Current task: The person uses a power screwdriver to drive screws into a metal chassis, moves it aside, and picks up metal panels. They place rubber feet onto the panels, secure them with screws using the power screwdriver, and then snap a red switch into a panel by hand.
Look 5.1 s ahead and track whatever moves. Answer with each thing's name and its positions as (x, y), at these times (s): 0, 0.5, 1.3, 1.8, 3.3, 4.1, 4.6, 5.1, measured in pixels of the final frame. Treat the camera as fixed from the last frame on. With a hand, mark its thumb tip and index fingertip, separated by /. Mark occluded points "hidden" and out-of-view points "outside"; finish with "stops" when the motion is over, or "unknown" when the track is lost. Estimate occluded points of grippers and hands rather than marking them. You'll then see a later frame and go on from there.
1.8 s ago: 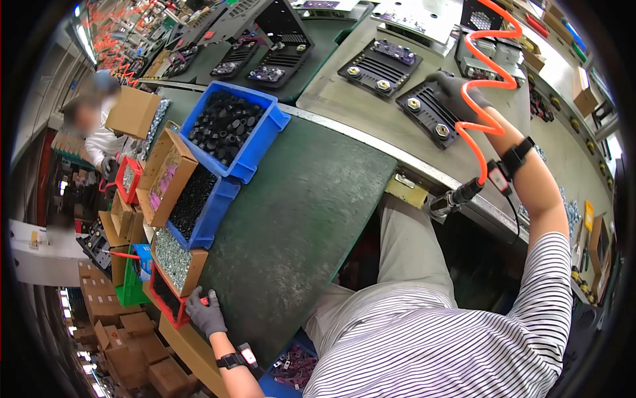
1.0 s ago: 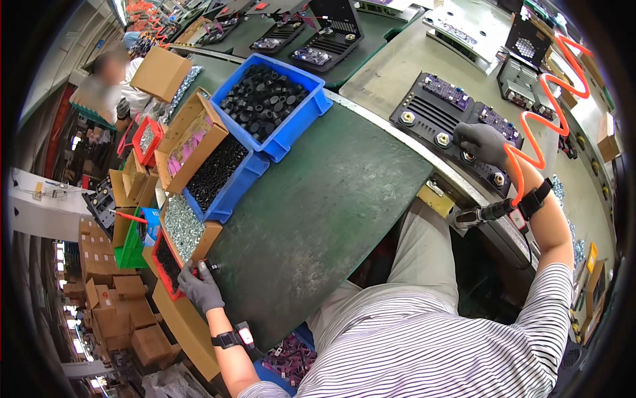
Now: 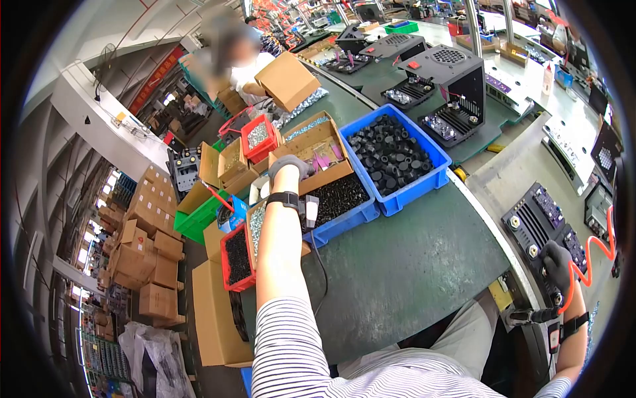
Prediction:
black front panel with circuit board: (564, 264) (561, 266) (566, 265) (561, 266) (558, 277) (561, 271) stops
purple-sleeved metal strip: hidden hidden (279, 155) (368, 195) (541, 259) hidden hidden (543, 241)
left hand: (311, 169)/(297, 171) (314, 172)/(304, 180) (276, 136)/(270, 131) (368, 180)/(367, 182) (545, 241)/(539, 236) (554, 238)/(550, 230) (553, 238)/(549, 232) (482, 208)/(481, 187)

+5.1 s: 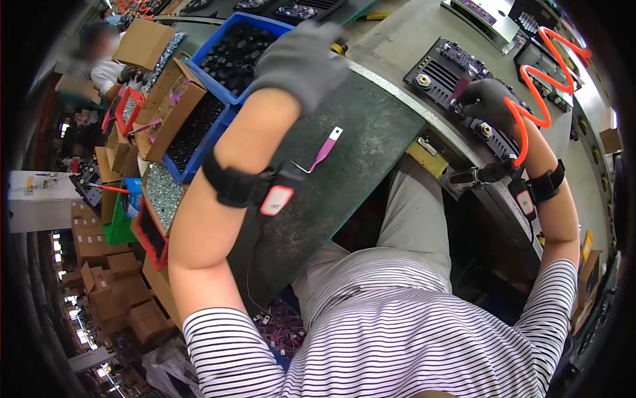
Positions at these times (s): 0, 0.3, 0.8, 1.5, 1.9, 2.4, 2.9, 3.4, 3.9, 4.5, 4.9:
purple-sleeved metal strip: (244, 150) (244, 150) (244, 150) (244, 150) (244, 150) (244, 150) (248, 150) (147, 113) hidden hidden hidden
purple-sleeved metal strip: (325, 150) (331, 142) (476, 107) (529, 150) (530, 147) (542, 144) (537, 153) (538, 158) (513, 114) stops
left hand: (344, 58)/(336, 37) (328, 154)/(318, 140) (463, 110)/(467, 105) (516, 150)/(514, 142) (517, 143)/(517, 133) (250, 145)/(252, 132) (240, 157)/(235, 149) (133, 103)/(123, 102) (274, 170)/(268, 164) (284, 182)/(270, 182) (302, 183)/(291, 175)
right hand: (466, 104)/(465, 101) (483, 101)/(477, 95) (555, 156)/(548, 143) (524, 173)/(519, 161) (521, 168)/(516, 160) (525, 154)/(531, 160) (525, 163)/(526, 161) (526, 161)/(527, 161) (549, 178)/(555, 185) (530, 183)/(533, 184) (520, 170)/(524, 174)

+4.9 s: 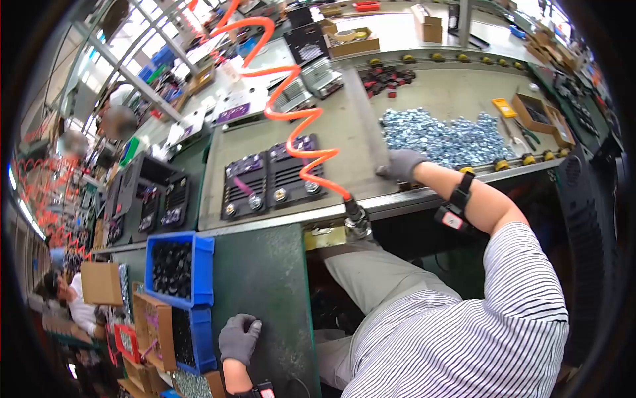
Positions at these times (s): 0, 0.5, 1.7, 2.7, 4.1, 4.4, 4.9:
dark gray vented metal panel: hidden hidden (615, 171) hidden hidden (579, 166) (298, 343)
dark gray vented metal panel: hidden hidden hidden hidden hidden (589, 168) (306, 331)
left hand: (262, 324)/(254, 325) (315, 257)/(299, 217) (299, 253)/(288, 217) (298, 249)/(290, 217) (303, 252)/(292, 217) (314, 252)/(299, 219) (242, 358)/(248, 338)
right hand: (380, 171)/(391, 165) (548, 130)/(549, 118) unknown

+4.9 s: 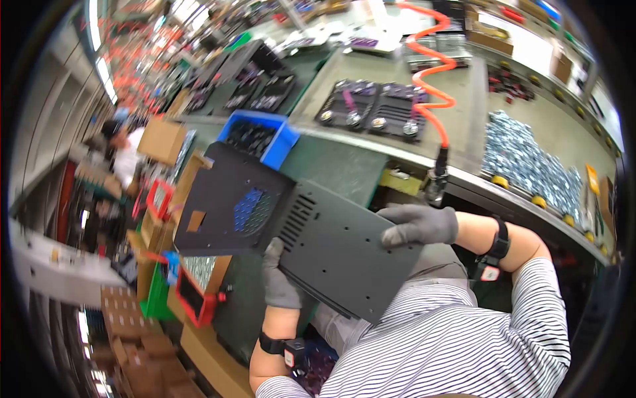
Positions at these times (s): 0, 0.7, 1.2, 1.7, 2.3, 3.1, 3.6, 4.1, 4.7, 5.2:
dark gray vented metal panel: (333, 254) (303, 255) stops
dark gray vented metal panel: (346, 247) (327, 194) (321, 203) (313, 202) stops
handful of black rubber feet: hidden hidden hidden hidden hidden (258, 145) (261, 131) (295, 236) (312, 223) (313, 222)
left hand: (277, 238)/(292, 225) (287, 276)/(290, 260) (333, 302)/(315, 274) (267, 276)/(247, 258) (267, 274)/(248, 257) (266, 275)/(248, 258) (266, 274)/(249, 259) (268, 272)/(246, 256) (313, 245)/(289, 211) (305, 238)/(296, 215)
right hand: (385, 242)/(370, 233) (349, 173)/(347, 168) (342, 195)/(336, 178) (249, 169)/(244, 148) (258, 164)/(238, 151) (255, 150)/(254, 147) (252, 137)/(252, 136) (284, 236)/(280, 236) (322, 235)/(298, 191) (323, 225)/(307, 194)

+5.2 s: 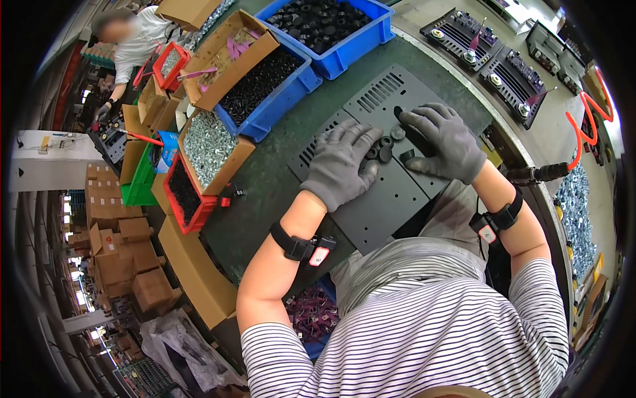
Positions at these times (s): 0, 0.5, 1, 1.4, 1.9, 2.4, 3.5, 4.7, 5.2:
power screwdriver with orange hose: (535, 174) (535, 174) (535, 174) (535, 174) (524, 168) (526, 179) (516, 189) (458, 116) (391, 87)
handful of black rubber feet: (386, 147) (367, 151) stops
black rubber foot: hidden hidden hidden hidden hidden hidden (339, 176) (347, 166) (315, 171)
handful of silver screws: hidden hidden hidden hidden (209, 143) (190, 157) (329, 226) hidden hidden
left hand: (375, 165)/(377, 132) (361, 171)/(349, 135) (201, 166)/(195, 155) (208, 136)/(193, 131) (209, 142)/(210, 139) (188, 144)/(192, 138) (327, 201)/(343, 187) (350, 178)/(336, 159) (318, 177)/(304, 165)
right hand: (413, 163)/(409, 114) (410, 111)/(397, 99) (353, 121)/(337, 108) (458, 240)/(456, 231) (518, 188)/(520, 172) (512, 188)/(514, 166) (505, 238)/(508, 162) (472, 107)/(442, 41) (364, 88)/(341, 42)

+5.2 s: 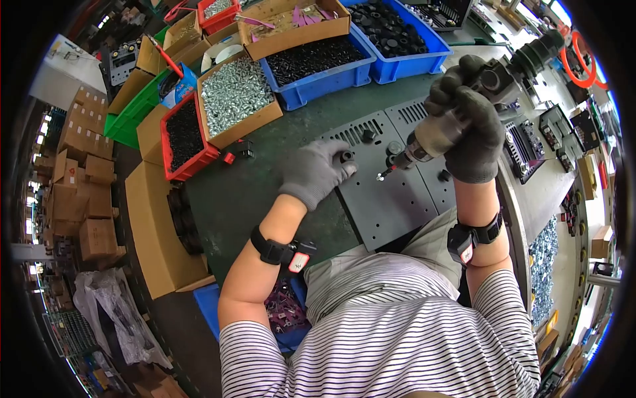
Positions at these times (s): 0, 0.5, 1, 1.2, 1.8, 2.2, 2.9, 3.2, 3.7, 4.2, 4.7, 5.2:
power screwdriver with orange hose: (465, 107) (366, 61) (325, 61) (315, 58) (428, 75) (477, 135) (496, 159) (493, 144) (482, 90) (450, 57) (404, 49) (414, 47)
black rubber foot: (346, 156) (329, 146) (328, 146) (327, 147) (329, 145) (329, 145) (329, 145) (329, 145) hidden hidden hidden hidden
black rubber foot: (368, 136) (368, 136) (368, 136) (368, 136) (368, 136) (368, 136) (368, 136) (368, 136) (365, 128) (379, 122) (381, 124) (383, 119)
handful of silver screws: hidden hidden hidden hidden (303, 171) (353, 207) (370, 208) (381, 206) hidden hidden hidden hidden
left hand: (346, 162)/(335, 147) (333, 153)/(323, 135) (336, 151)/(326, 139) (336, 151)/(329, 139) (307, 153)/(318, 144) (360, 183)/(373, 172) (372, 174)/(390, 182) (384, 174)/(410, 183) (374, 128)/(365, 123) (377, 128)/(375, 114) (383, 127)/(375, 118) (372, 111)/(369, 105)
right hand: (475, 97)/(463, 59) (337, 58)/(341, 33) (300, 84)/(307, 68) (293, 88)/(301, 69) (394, 91)/(389, 61) (458, 149)/(448, 106) (468, 166)/(467, 131) (498, 152)/(478, 117) (470, 98)/(455, 76) (422, 66)/(423, 54) (376, 72)/(379, 58) (385, 66)/(391, 46)

